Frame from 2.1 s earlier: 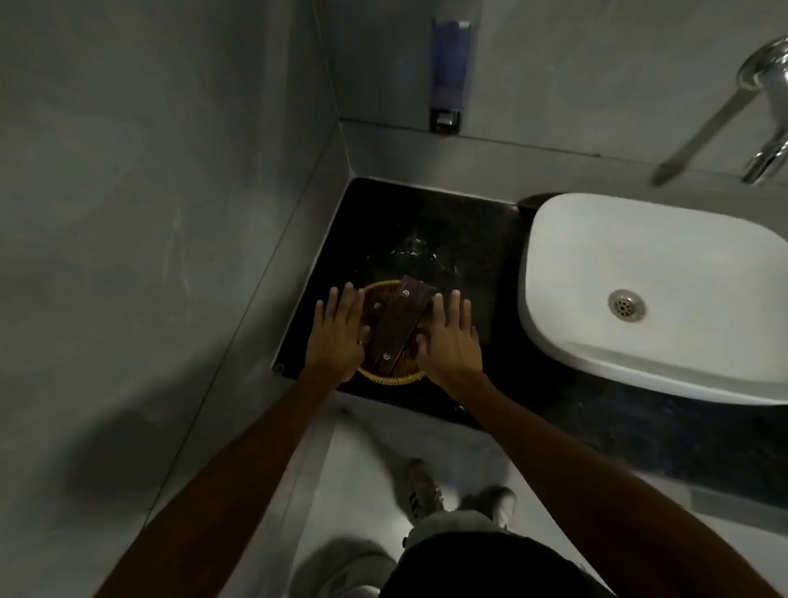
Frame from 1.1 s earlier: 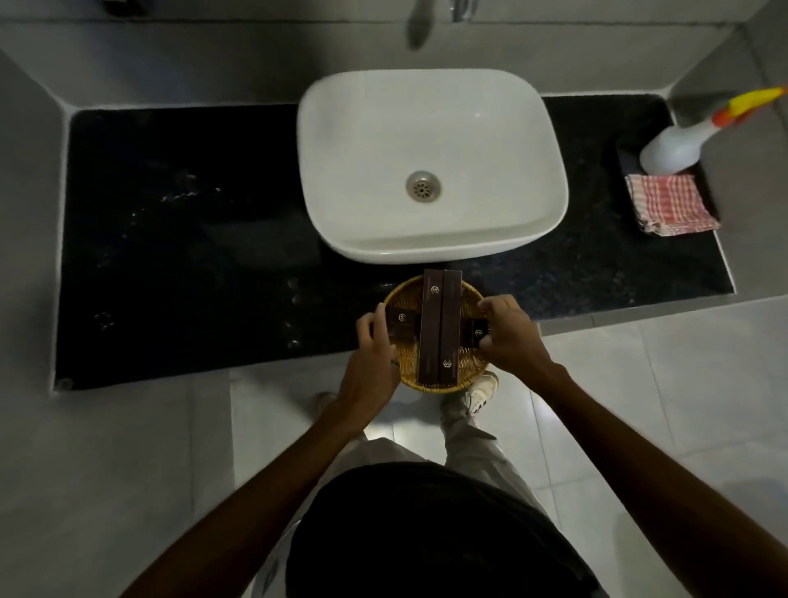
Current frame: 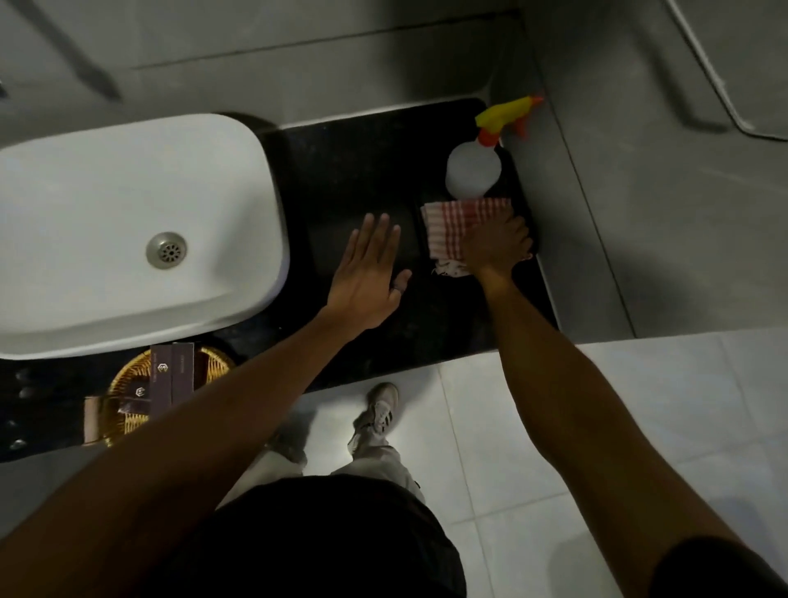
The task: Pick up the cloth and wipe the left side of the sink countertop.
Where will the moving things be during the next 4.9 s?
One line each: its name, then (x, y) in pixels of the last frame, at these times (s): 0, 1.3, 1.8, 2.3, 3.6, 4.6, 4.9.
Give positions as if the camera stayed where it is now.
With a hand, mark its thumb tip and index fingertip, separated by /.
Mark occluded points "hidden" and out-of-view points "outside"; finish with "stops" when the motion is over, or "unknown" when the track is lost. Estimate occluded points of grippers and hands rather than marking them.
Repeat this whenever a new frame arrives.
red and white checked cloth: (470, 234) (60, 415) (78, 412) (92, 381) outside outside outside
left hand: (401, 272)/(389, 228) outside outside outside outside outside outside
right hand: (479, 232)/(505, 223) (15, 425)/(59, 393) outside/(57, 383) outside/(63, 346) outside outside/(3, 268) outside/(4, 268)

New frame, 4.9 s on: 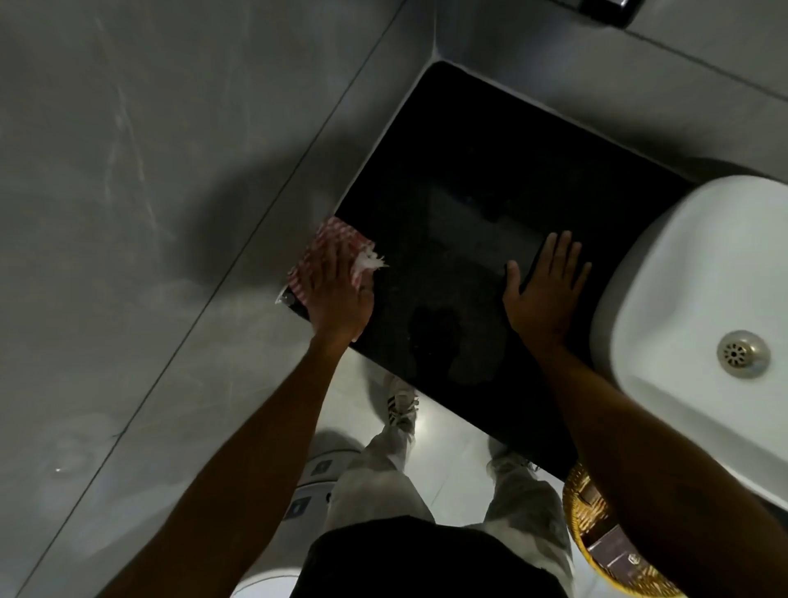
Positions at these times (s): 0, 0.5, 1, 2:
red and white checked cloth: (335, 265) (349, 303) (459, 351) (465, 212)
left hand: (365, 278)/(341, 244) (392, 314)/(359, 287) (473, 387)/(482, 346) (412, 149)/(450, 179)
right hand: (517, 266)/(559, 242) (515, 265)/(557, 241) (528, 278)/(542, 260) (505, 222)/(511, 211)

